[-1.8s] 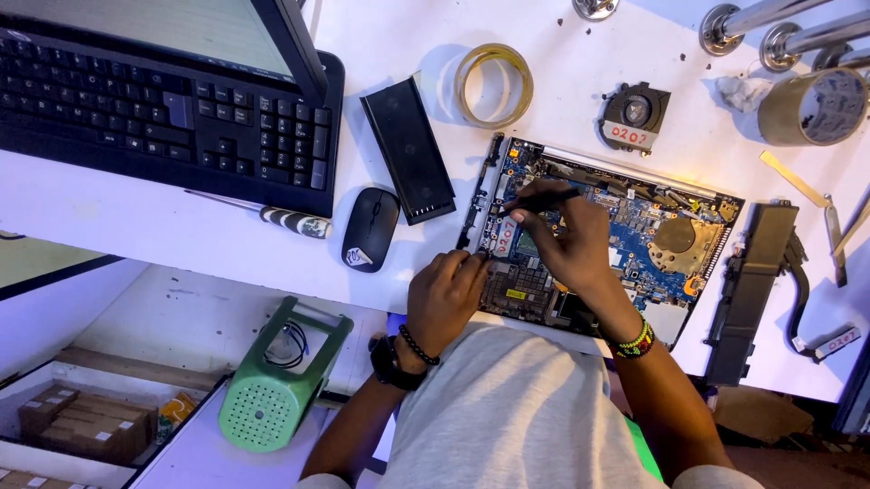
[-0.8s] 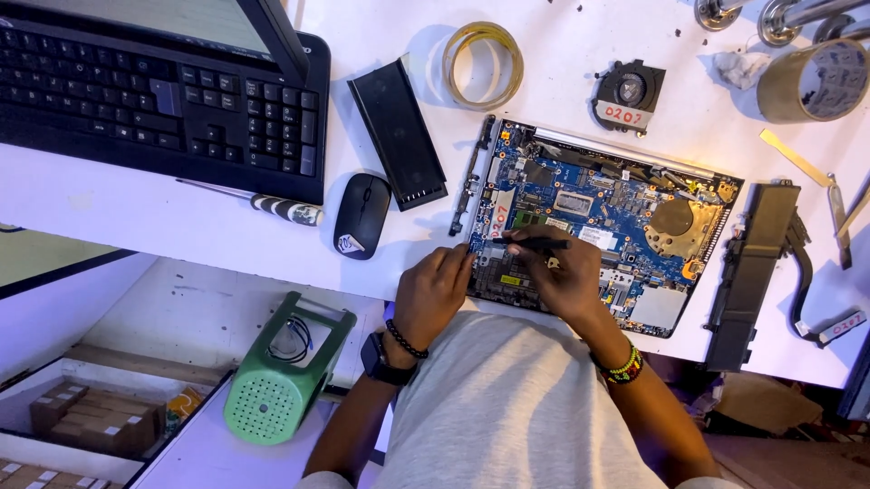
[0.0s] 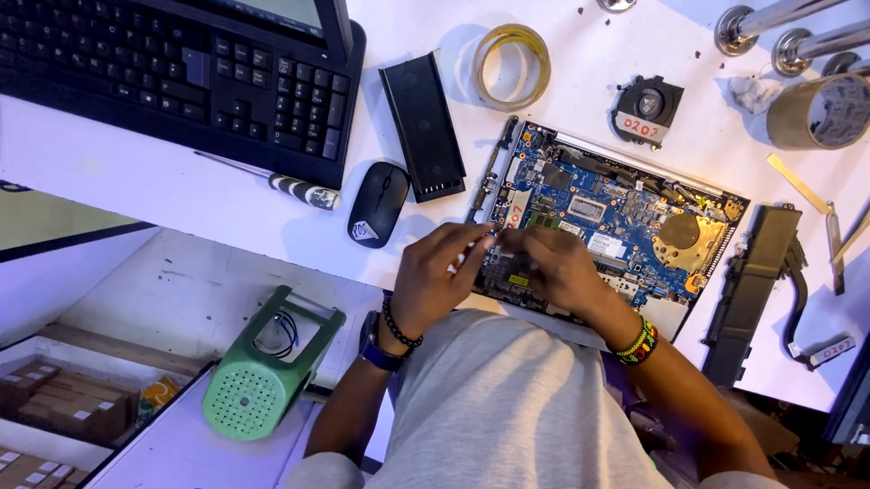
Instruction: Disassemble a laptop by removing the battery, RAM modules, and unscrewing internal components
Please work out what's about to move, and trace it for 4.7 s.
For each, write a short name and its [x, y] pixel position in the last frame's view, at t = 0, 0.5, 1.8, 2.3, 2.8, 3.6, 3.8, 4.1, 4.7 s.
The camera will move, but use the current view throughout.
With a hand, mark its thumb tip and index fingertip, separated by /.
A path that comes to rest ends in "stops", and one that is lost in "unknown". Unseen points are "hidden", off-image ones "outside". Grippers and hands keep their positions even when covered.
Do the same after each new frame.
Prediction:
black pry tool (spudger): hidden hidden hidden hidden hidden [541, 230] [560, 234] [552, 225] [569, 226]
left hand: [488, 241]/[498, 224] [521, 271]/[541, 266] [552, 261]/[533, 252] [525, 252]/[505, 248] [530, 267]/[520, 261] [502, 258]/[494, 243] [496, 258]/[500, 248] [489, 261]/[492, 245] [492, 250]/[490, 239]
right hand: [527, 257]/[509, 249] [531, 250]/[518, 249] [522, 247]/[515, 249] [501, 258]/[496, 231] [513, 252]/[505, 237] [520, 248]/[524, 237] [529, 252]/[534, 236] [528, 251]/[538, 235] [548, 241]/[550, 224]

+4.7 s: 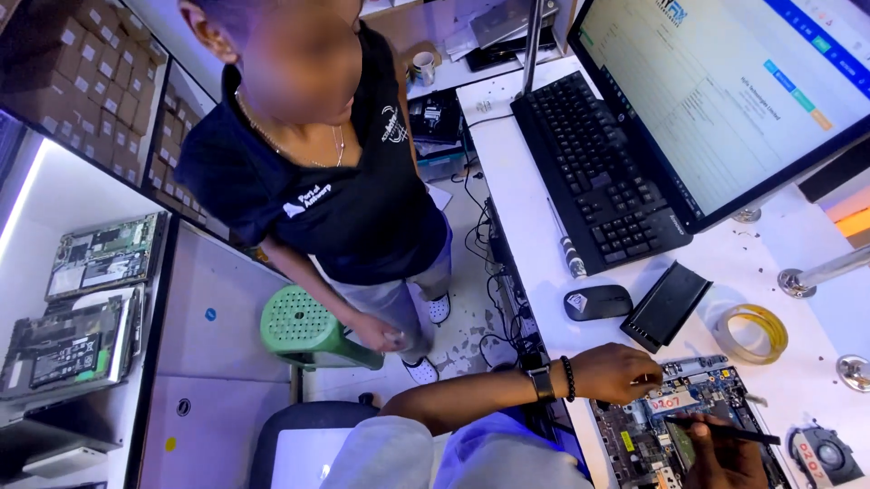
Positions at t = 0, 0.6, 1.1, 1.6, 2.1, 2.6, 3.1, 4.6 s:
black pry tool (spudger): [725, 431] [724, 445] [743, 451] [813, 362] [828, 386] [769, 366] outside outside
left hand: [652, 389]/[654, 385] [678, 429]/[693, 422] [698, 429]/[712, 421] [657, 421]/[661, 411] [644, 407]/[647, 404] [643, 409]/[646, 403] [644, 399]/[653, 391] [648, 394]/[638, 380]
right hand: [698, 423]/[709, 417] [694, 431]/[693, 427] [710, 434]/[717, 431] [768, 350]/[787, 349] [795, 374]/[807, 373] [756, 375]/[770, 363] [791, 468]/[810, 473] outside

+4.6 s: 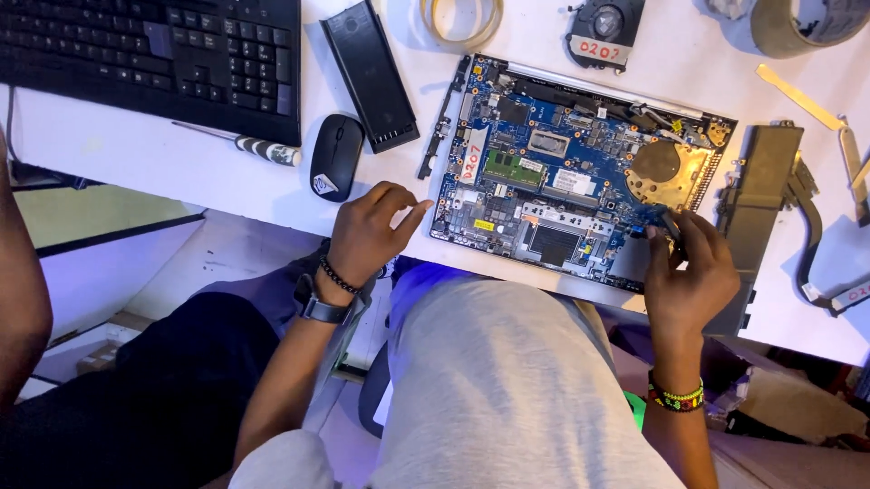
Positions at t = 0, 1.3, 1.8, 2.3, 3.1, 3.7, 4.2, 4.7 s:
black pry tool (spudger): [673, 231] [668, 246] [673, 229] [686, 226] [703, 232] [699, 232] hidden hidden
left hand: [430, 205]/[413, 204] [455, 207]/[441, 201] [456, 205]/[442, 198] [456, 203]/[442, 194] [621, 232]/[637, 219] [641, 237]/[628, 249] unknown
right hand: [654, 229]/[672, 215] [647, 242]/[666, 220] [672, 227]/[668, 206] [676, 229]/[683, 203] [683, 231]/[692, 209] [678, 230]/[687, 211] unknown

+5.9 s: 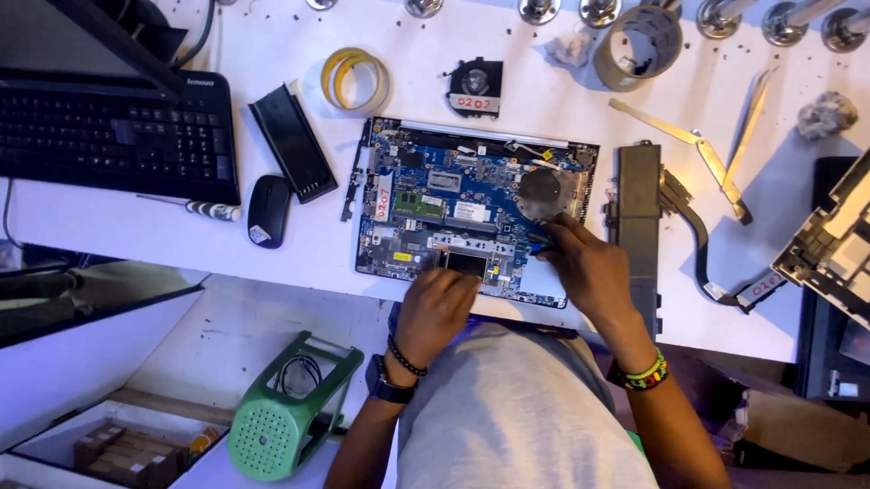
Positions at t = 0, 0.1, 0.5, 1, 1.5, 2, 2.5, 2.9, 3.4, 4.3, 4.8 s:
black pry tool (spudger): [546, 242] [553, 239] [564, 236] [514, 165] [545, 145] [563, 137] [606, 166] [593, 164] [543, 190] [382, 197] [372, 129]
left hand: [475, 285]/[475, 281] [429, 272]/[428, 267] [339, 250]/[337, 239] [468, 197]/[472, 183] [471, 139]/[479, 129] [521, 112]/[529, 81] [514, 160]/[517, 151] [506, 122]/[519, 112] [317, 190]/[311, 168] [374, 230]/[375, 217] [356, 235]/[349, 209]
right hand: [548, 252]/[547, 226] [555, 250]/[549, 223] [547, 249]/[549, 215] [521, 184]/[510, 151] [536, 139]/[532, 122] [542, 140]/[550, 129] [578, 160]/[588, 142] [571, 158]/[585, 141] [543, 203]/[539, 179] [360, 193]/[353, 182] [370, 141]/[362, 131]

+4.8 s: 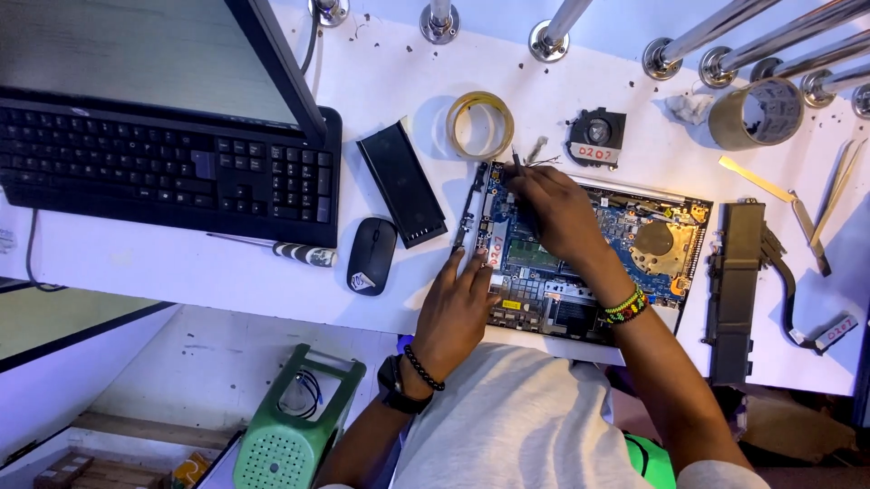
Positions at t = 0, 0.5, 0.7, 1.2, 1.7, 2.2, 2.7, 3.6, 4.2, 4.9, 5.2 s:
black pry tool (spudger): [522, 187] [528, 209] [543, 235] [587, 297] [622, 289] [623, 283] [595, 253] [625, 261] [693, 326] [702, 173] [725, 277]
green RAM module: [533, 255] [533, 255] [533, 255] [533, 255] [533, 255] [533, 255] [532, 248] [535, 253] [601, 284] [560, 140] [560, 140]
left hand: [499, 296]/[490, 267] [488, 285]/[484, 264] [484, 285]/[478, 266] [483, 295]/[469, 271] [485, 297]/[477, 290] [528, 261]/[522, 257] [521, 253]/[516, 252] [537, 255]/[533, 247] [631, 297]/[634, 305] [540, 272]/[549, 280] [530, 280]/[540, 281]
right hand: [518, 200]/[510, 189] [517, 214]/[517, 211] [521, 242]/[526, 237] [566, 292]/[573, 288] [592, 289]/[610, 275] [592, 291]/[585, 278] [584, 266]/[571, 259] [594, 265]/[594, 259] [647, 303]/[665, 277] [659, 173]/[669, 157] [684, 252]/[693, 240]

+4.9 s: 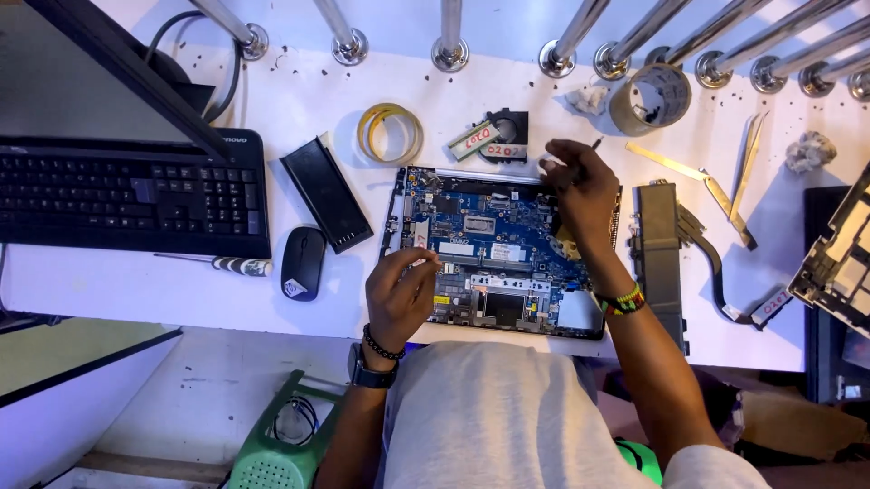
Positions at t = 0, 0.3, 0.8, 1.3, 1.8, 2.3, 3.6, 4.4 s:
black pry tool (spudger): [583, 162] [611, 256] [635, 309] [626, 336] [609, 295] [593, 257] [451, 313] [505, 317]
left hand: [435, 262]/[441, 267] [434, 272]/[441, 271] [473, 280]/[471, 271] [483, 283]/[474, 278] [438, 285]/[439, 279] [406, 291]/[403, 279] [403, 294]/[399, 292] [406, 291]/[408, 290]
right hand: [544, 165]/[554, 149] [573, 236]/[581, 224] [599, 302]/[607, 292] [619, 322]/[603, 286] [635, 302]/[571, 281] [611, 264]/[582, 221] [436, 339]/[429, 291] [488, 338]/[483, 296]

